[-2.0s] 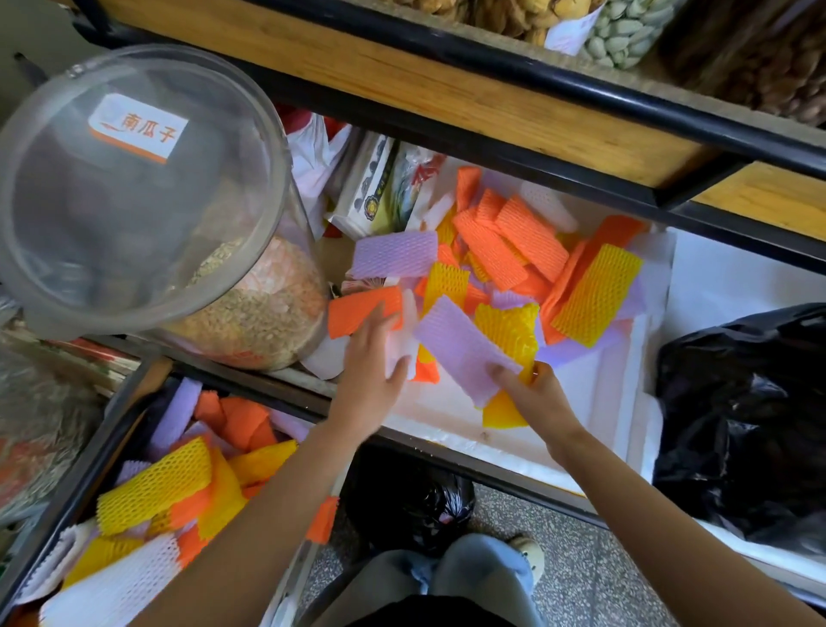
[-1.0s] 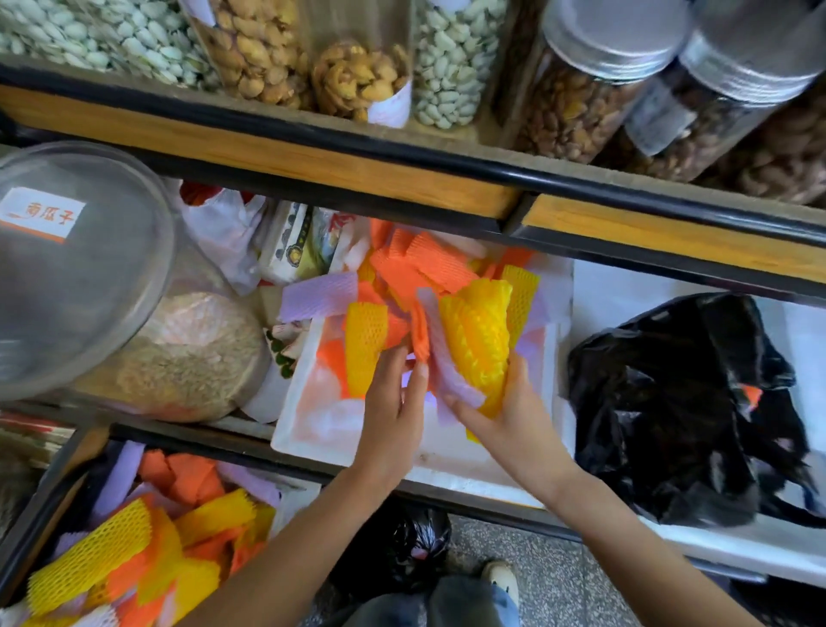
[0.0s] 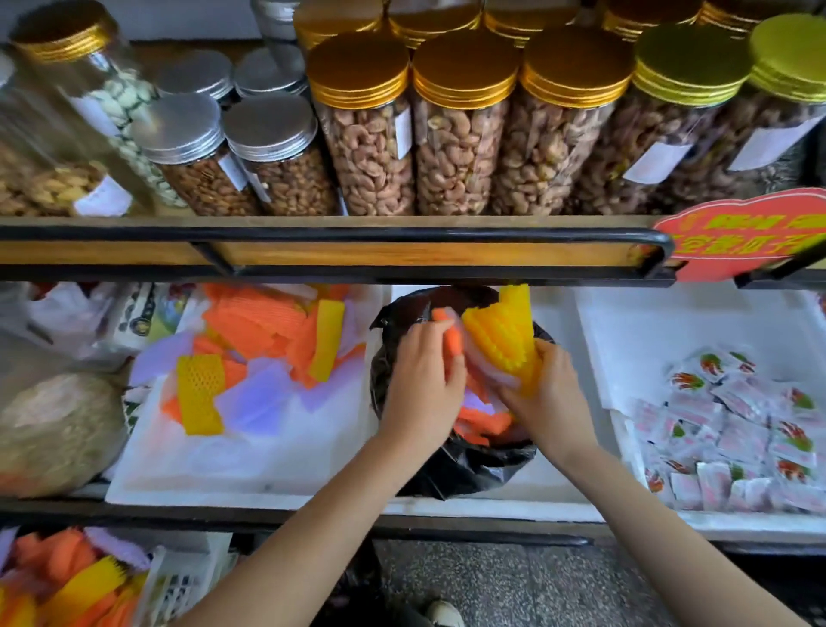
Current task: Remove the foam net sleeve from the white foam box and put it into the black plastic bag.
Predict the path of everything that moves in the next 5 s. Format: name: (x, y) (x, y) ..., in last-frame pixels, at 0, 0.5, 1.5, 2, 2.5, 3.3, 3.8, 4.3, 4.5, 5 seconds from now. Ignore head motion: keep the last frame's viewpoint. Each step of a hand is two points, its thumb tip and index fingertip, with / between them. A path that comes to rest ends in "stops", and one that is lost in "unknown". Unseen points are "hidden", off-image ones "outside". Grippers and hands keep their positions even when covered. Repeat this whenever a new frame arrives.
black plastic bag: (458, 433) (465, 400) (453, 400) (525, 423) (523, 411) (436, 376) stops
bunch of yellow and purple foam sleeves: (501, 339) (419, 377) (493, 356) (493, 356) (493, 356) hidden hidden hidden hidden hidden
bunch of purple, yellow and orange foam sleeves: (256, 398) (256, 398) (256, 398) (256, 398) (256, 398) (274, 389) (247, 405) (262, 396) (259, 404) (231, 405)
left hand: (449, 348)/(442, 318) (366, 364)/(371, 378) (382, 352)/(389, 358) (451, 323)/(453, 338) (400, 373)/(401, 363) (262, 403)/(251, 373) (249, 402)/(232, 400) (274, 403)/(260, 390) (260, 407)/(248, 399) (231, 401)/(228, 405)
right hand: (486, 376)/(523, 343) (432, 398)/(437, 355) (479, 346)/(492, 360) (551, 292)/(561, 313) (489, 334)/(503, 313) (326, 340)/(359, 342) (319, 363)/(335, 355) (264, 408)/(287, 383) (295, 413)/(294, 394) (249, 437)/(256, 404)

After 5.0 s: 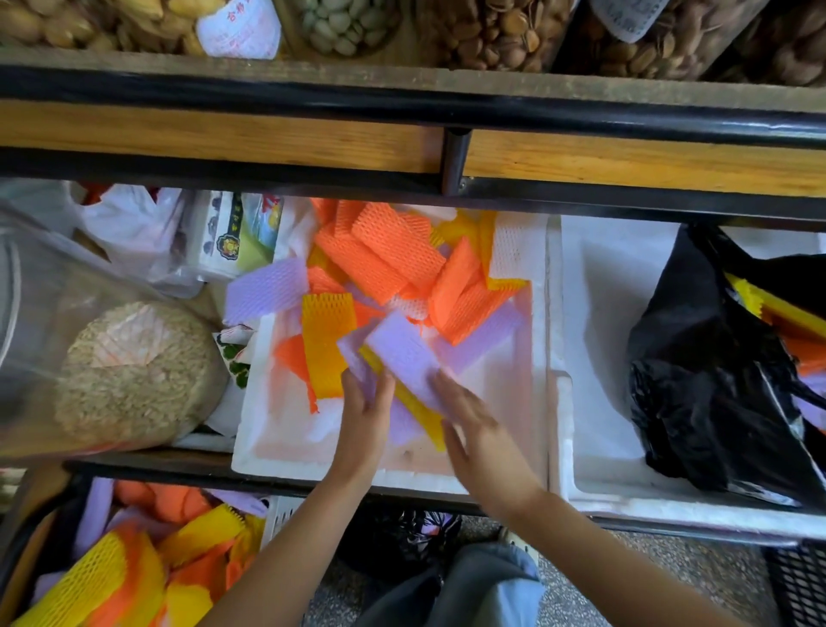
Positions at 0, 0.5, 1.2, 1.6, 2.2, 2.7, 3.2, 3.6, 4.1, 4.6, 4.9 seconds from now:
black plastic bag: (729, 368) (729, 368) (729, 368) (729, 368) (729, 368) (729, 368) outside (756, 387) (782, 388) (772, 385) (761, 384)
bunch of purple, yellow and orange foam sleeves: (398, 375) (316, 403) (289, 427) (238, 462) (290, 452) (748, 347) outside outside outside outside (795, 361)
left hand: (395, 369)/(384, 371) (320, 407)/(298, 396) (301, 430)/(279, 401) (256, 463)/(222, 434) (318, 444)/(270, 430) (793, 469)/(716, 353) outside (761, 371)/(778, 377) (805, 349)/(822, 377) (803, 347)/(824, 376) (801, 339)/(820, 358)
right hand: (432, 423)/(428, 375) (410, 393)/(423, 357) (309, 445)/(310, 409) (350, 444)/(356, 399) (375, 420)/(379, 397) (706, 502)/(767, 344) outside outside outside outside outside

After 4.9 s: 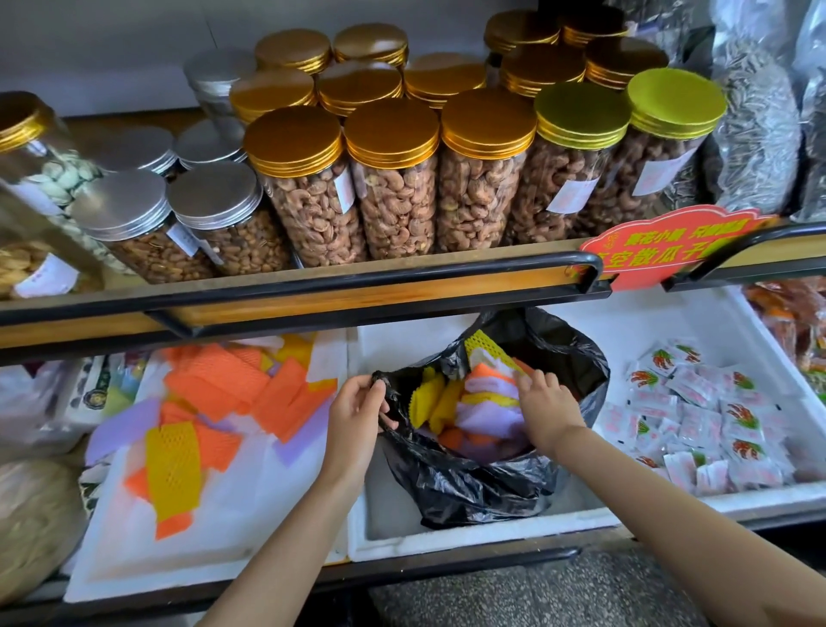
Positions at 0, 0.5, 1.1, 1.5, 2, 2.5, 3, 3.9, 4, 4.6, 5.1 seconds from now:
black plastic bag: (488, 420) (499, 428) (485, 439) stops
bunch of purple, yellow and orange foam sleeves: (490, 398) (475, 388) (465, 394) stops
bunch of orange and yellow foam sleeves: hidden hidden (161, 464) (176, 468) (182, 491) (162, 511) (112, 532) (140, 518) (133, 522) (141, 519) (217, 421)
orange foam sleeve: hidden hidden hidden hidden hidden (164, 419) (175, 425) (198, 486) (222, 430) (179, 453) hidden
left hand: (380, 381)/(387, 390) (361, 402)/(367, 398) (143, 500)/(141, 483) (171, 481)/(156, 465) (181, 490)/(176, 501) (165, 507)/(165, 497) (105, 530)/(110, 523) (144, 506)/(142, 503) (139, 512)/(134, 506) (143, 503)/(135, 504) (184, 434)/(207, 417)
right hand: (527, 408)/(521, 359) (430, 400)/(429, 378) (256, 429)/(277, 396) (254, 415)/(279, 380) (259, 463)/(258, 439) (174, 491)/(192, 476) (192, 438)/(225, 408) (240, 475)/(236, 465) (255, 438)/(259, 433) (209, 465)/(223, 449) (210, 473)/(252, 406)

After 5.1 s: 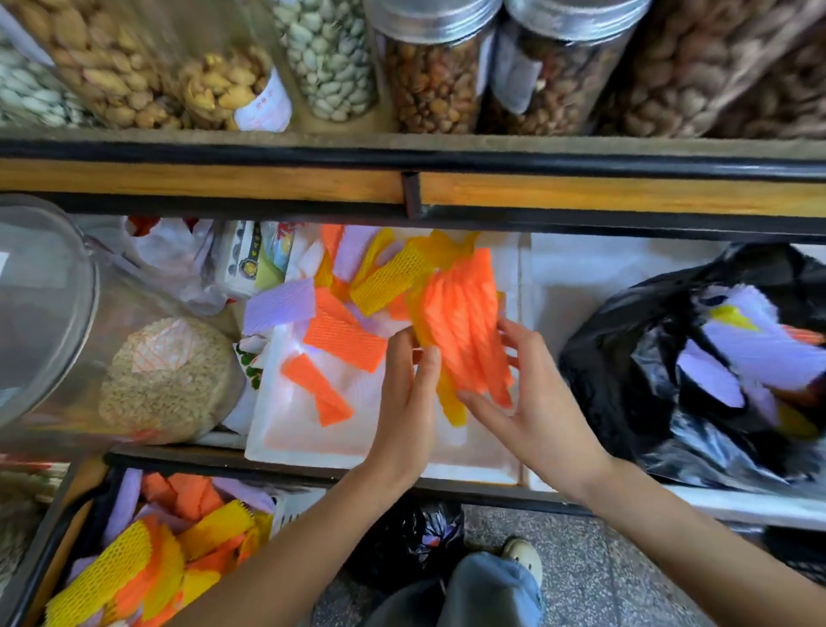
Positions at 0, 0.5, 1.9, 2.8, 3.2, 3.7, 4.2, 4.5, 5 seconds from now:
black plastic bag: (697, 375) (697, 375) (632, 372) (648, 382) stops
bunch of orange and yellow foam sleeves: (462, 330) outside (674, 326) (669, 344) stops
bunch of orange and purple foam sleeves: hidden (455, 327) (455, 327) (455, 327) (455, 327) (434, 333) (372, 381) (338, 389) (253, 415)
left hand: (446, 342)/(451, 324) outside (656, 275)/(672, 281) (342, 413)/(353, 394) (319, 403)/(329, 372) (325, 367)/(320, 369) (369, 383)/(371, 366) (365, 429)/(353, 367) (264, 420)/(256, 414)
right hand: (462, 392)/(498, 318) outside (698, 328)/(707, 299) (455, 372)/(448, 340) (441, 378)/(447, 319) (420, 343)/(432, 331) (364, 382)/(382, 361) (352, 366)/(336, 378) (331, 361)/(352, 338)

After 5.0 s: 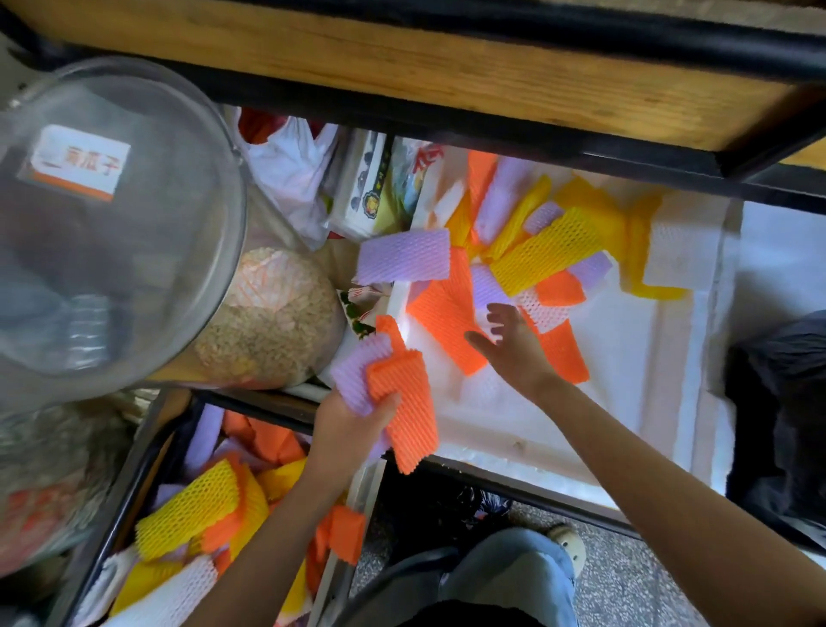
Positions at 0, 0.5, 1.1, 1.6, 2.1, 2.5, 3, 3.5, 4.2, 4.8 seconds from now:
black plastic bag: (781, 427) (781, 427) (781, 427) (781, 427) (781, 427) (781, 427) (781, 427) (753, 389) (784, 409) outside
bunch of orange and purple foam sleeves: (387, 394) (361, 392) (349, 385) (375, 377) (674, 387) outside outside outside outside outside
pair of orange foam sleeves with a purple one: (448, 314) (487, 329) (389, 247) (426, 302) outside hidden outside outside stops
left hand: (392, 399)/(388, 391) (366, 389)/(357, 387) (352, 379)/(338, 381) (388, 367)/(379, 363) (733, 433)/(761, 346) unknown
right hand: (463, 336)/(485, 310) (495, 353)/(511, 333) (411, 262)/(420, 217) (438, 335)/(465, 301) (717, 437)/(765, 381) outside outside outside outside outside

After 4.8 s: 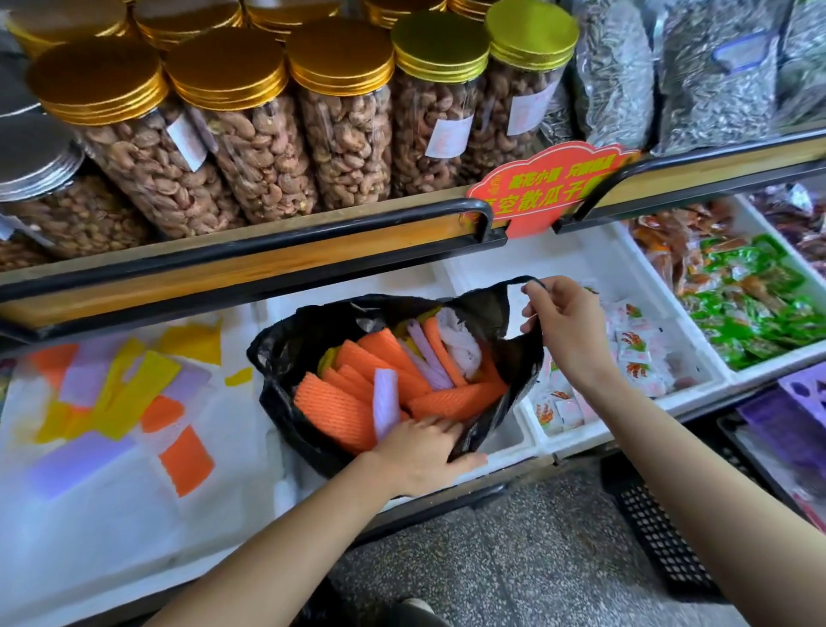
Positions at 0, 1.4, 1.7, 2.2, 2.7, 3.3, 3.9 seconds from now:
black plastic bag: (394, 381) (449, 400) stops
bunch of purple, white, orange and yellow foam sleeves: (77, 462) (77, 462) (104, 457) (43, 506) (25, 551) (33, 533) (27, 546)
orange foam sleeve: (186, 460) (186, 460) (192, 457) (160, 506) (124, 505) hidden hidden
yellow foam sleeve: (136, 394) (136, 394) (136, 394) (136, 394) (136, 394) (136, 394) (133, 458)
left hand: (474, 457)/(454, 425) (67, 473)/(67, 444) (90, 479)/(77, 439) (51, 512)/(28, 521) (38, 558)/(8, 567) (44, 534)/(40, 527) (27, 541)/(54, 533)
right hand: (529, 283)/(528, 301) (185, 469)/(207, 438) (198, 461)/(216, 440) (173, 503)/(179, 499) (125, 508)/(150, 488) (114, 450)/(155, 418) (148, 462)/(182, 443)

